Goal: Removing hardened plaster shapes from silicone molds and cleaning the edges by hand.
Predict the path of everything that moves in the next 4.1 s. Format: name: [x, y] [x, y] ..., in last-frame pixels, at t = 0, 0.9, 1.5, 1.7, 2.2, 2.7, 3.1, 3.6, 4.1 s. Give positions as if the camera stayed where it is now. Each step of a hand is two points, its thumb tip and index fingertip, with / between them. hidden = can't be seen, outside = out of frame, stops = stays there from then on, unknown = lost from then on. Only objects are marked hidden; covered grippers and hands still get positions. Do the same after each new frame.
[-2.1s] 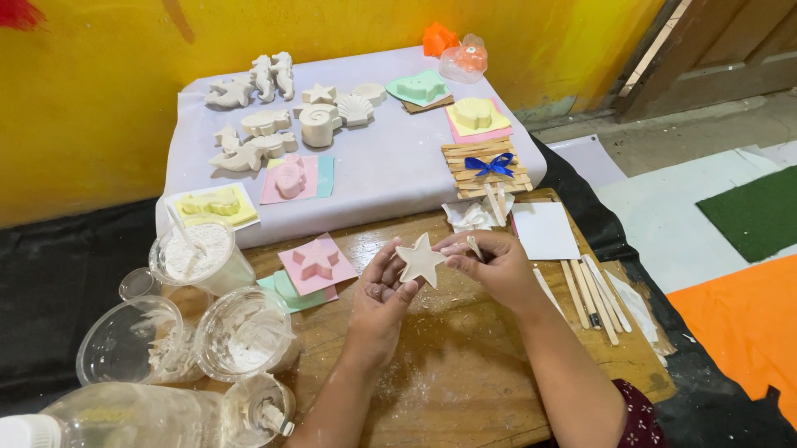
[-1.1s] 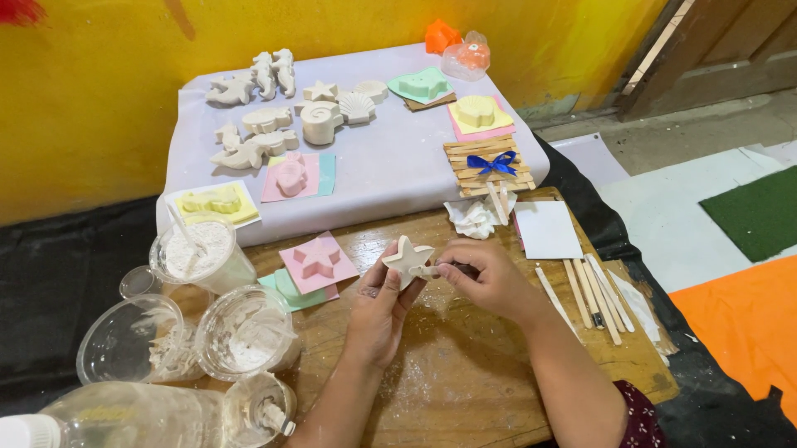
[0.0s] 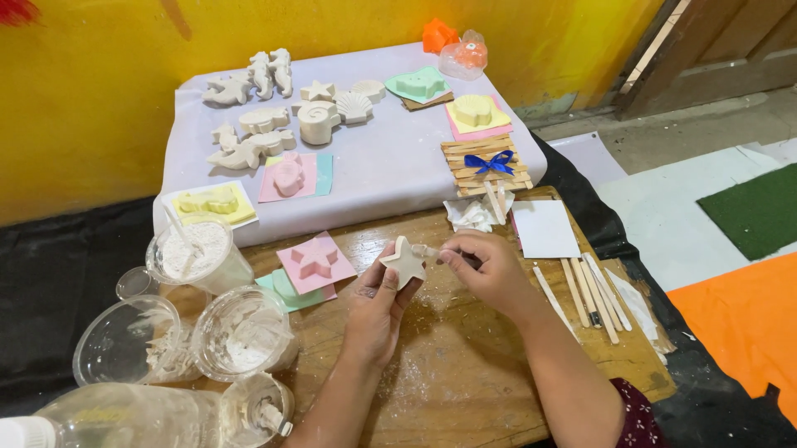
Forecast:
white plaster starfish: [403, 263] [406, 263] [405, 263] [403, 263] [406, 263] [404, 262] [414, 269] [421, 275] [425, 279]
left hand: [392, 269]/[390, 245] [396, 271]/[393, 245] [394, 270]/[393, 246] [392, 270]/[392, 247] [394, 270]/[394, 246] [388, 267]/[392, 246] [395, 269]/[406, 250] [402, 273]/[411, 255] [405, 273]/[418, 256]
right hand: [441, 248]/[433, 259] [440, 253]/[434, 271] [445, 249]/[436, 264] [442, 252]/[431, 265] [439, 255]/[429, 268] [450, 246]/[444, 261] [450, 243]/[444, 247] [445, 247]/[442, 247] [455, 241]/[454, 239]

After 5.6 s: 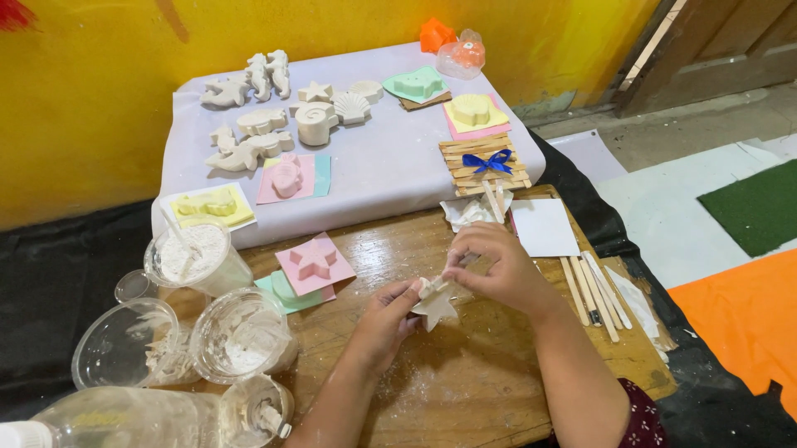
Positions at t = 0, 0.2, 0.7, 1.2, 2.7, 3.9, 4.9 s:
white plaster starfish: [435, 304] [434, 300] [400, 258] [400, 255] [401, 267] stops
plaster-coated wooden craft stick: [442, 281] [444, 254] [428, 272] [421, 276] [428, 282] [437, 266] [457, 241]
left hand: [423, 287]/[433, 292] [419, 283]/[438, 280] [378, 272]/[381, 246] [375, 274]/[377, 254] [374, 269]/[383, 252] stops
right hand: [439, 274]/[450, 274] [448, 248]/[453, 253] [442, 257]/[438, 265] [437, 265]/[429, 274] [442, 275]/[437, 277] [448, 258]/[444, 260] [466, 254]/[462, 241]

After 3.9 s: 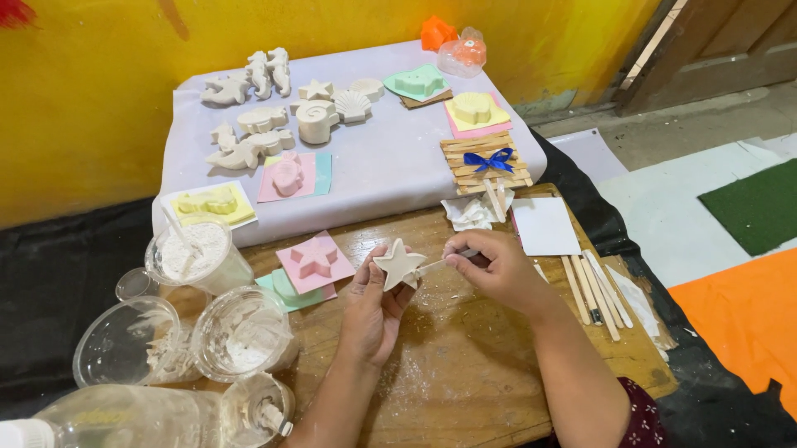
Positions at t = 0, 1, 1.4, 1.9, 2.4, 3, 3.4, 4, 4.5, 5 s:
plaster-coated wooden craft stick: [437, 264] [457, 239] [442, 238] [440, 247] [448, 248] [451, 245] [463, 250] [457, 258] [461, 263] [461, 270]
left hand: [372, 266]/[383, 247] [373, 266]/[384, 247] [366, 261]/[373, 243] [372, 260]/[379, 243] [375, 261]/[382, 244] [391, 265]/[399, 247] [389, 264]/[397, 248] [379, 262]/[394, 246] [381, 263]/[397, 246] [386, 266]/[397, 250]
right hand: [448, 256]/[444, 258] [467, 252]/[462, 238] [459, 247]/[445, 258] [452, 251]/[433, 240] [449, 258]/[445, 265] [427, 263]/[427, 246] [443, 248]/[441, 259] [429, 257]/[430, 258] [431, 260]/[433, 262] [420, 272]/[419, 266]

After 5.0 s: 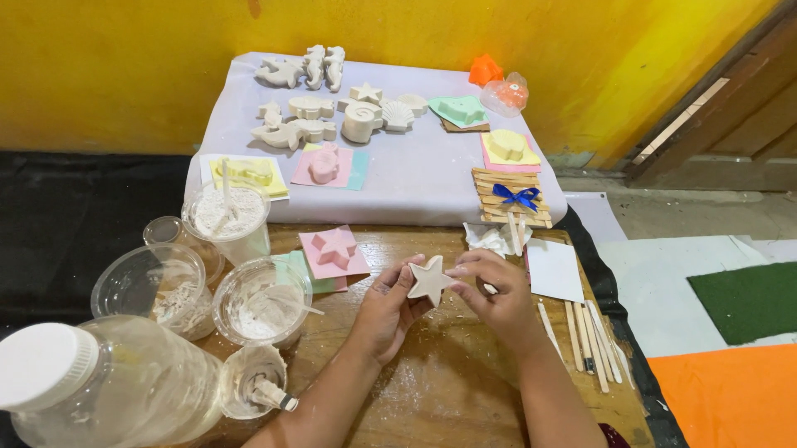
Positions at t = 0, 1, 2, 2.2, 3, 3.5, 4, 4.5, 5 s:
white plaster starfish: [430, 281] [429, 279] [443, 303] [443, 305] [447, 316] [440, 326] [437, 327] [433, 318] [433, 321]
plaster-coated wooden craft stick: [487, 286] [492, 278] [478, 276] [477, 272] [478, 274] [474, 284] [480, 275] [489, 269] [475, 276]
left hand: [406, 270]/[418, 257] [405, 267]/[422, 257] [434, 283]/[437, 294] [437, 285]/[439, 294] [442, 291]/[440, 306] [434, 287]/[438, 312] [433, 285]/[437, 310] [423, 280]/[428, 300] [425, 282]/[430, 302]
right hand: [447, 280]/[446, 274] [463, 269]/[468, 269] [454, 281]/[452, 287] [449, 290]/[457, 287] [459, 275]/[460, 286] [453, 298]/[448, 298] [460, 282]/[453, 290] [471, 271]/[485, 299] [445, 295]/[445, 284]

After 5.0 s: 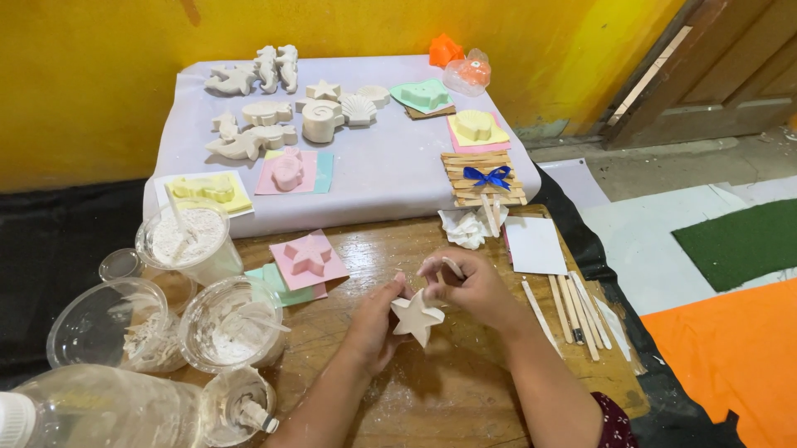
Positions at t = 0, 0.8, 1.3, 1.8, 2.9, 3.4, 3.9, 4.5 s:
white plaster starfish: [416, 317] [410, 314] [414, 318] [410, 284] [407, 275] [405, 270] stops
plaster-coated wooden craft stick: [451, 268] [452, 272] [457, 264] [448, 282] [456, 259] [443, 272] [453, 274] [460, 293]
left hand: [404, 279]/[411, 298] [396, 274]/[406, 296] [399, 276]/[409, 297] [395, 273]/[407, 272] [389, 271]/[402, 269] [386, 274]/[397, 264] [395, 276]/[395, 264] [392, 275]/[396, 260]
right hand: [422, 291]/[422, 279] [431, 278]/[422, 274] [433, 270]/[427, 282] [455, 268]/[413, 263] [420, 279]/[428, 265] [414, 291]/[418, 265] [448, 264]/[414, 239] [442, 276]/[409, 266]

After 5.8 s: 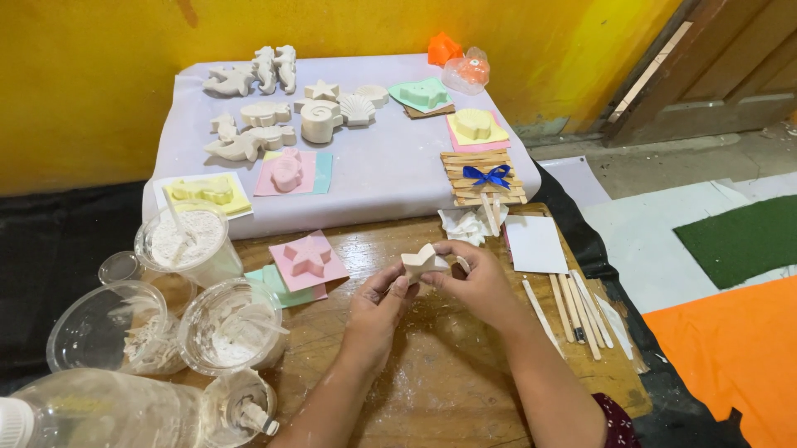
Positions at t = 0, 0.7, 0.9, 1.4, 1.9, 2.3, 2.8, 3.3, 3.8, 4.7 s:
white plaster starfish: [422, 261] [414, 268] [409, 264] [411, 265] [418, 273] [419, 252] [377, 104] [337, 81] [326, 84] [326, 83]
plaster-coated wooden craft stick: [462, 264] [453, 289] [474, 270] [467, 278] [455, 286] [453, 265] [397, 95] [353, 76] [344, 77] hidden
left hand: [405, 281]/[404, 260] [403, 278]/[414, 261] [399, 278]/[402, 253] [403, 282]/[399, 257] [411, 283]/[406, 255] [398, 283]/[386, 253] [424, 304]/[414, 289] [419, 295]/[404, 272] [416, 323]/[414, 293] [415, 308]/[412, 286]
right hand: [420, 276]/[426, 255] [427, 269]/[427, 258] [439, 260]/[442, 244] [426, 276]/[425, 260] [419, 298]/[414, 248] [425, 265]/[427, 240] [377, 113]/[387, 98] [337, 86]/[345, 72] [327, 90]/[338, 74] [468, 123]/[504, 132]

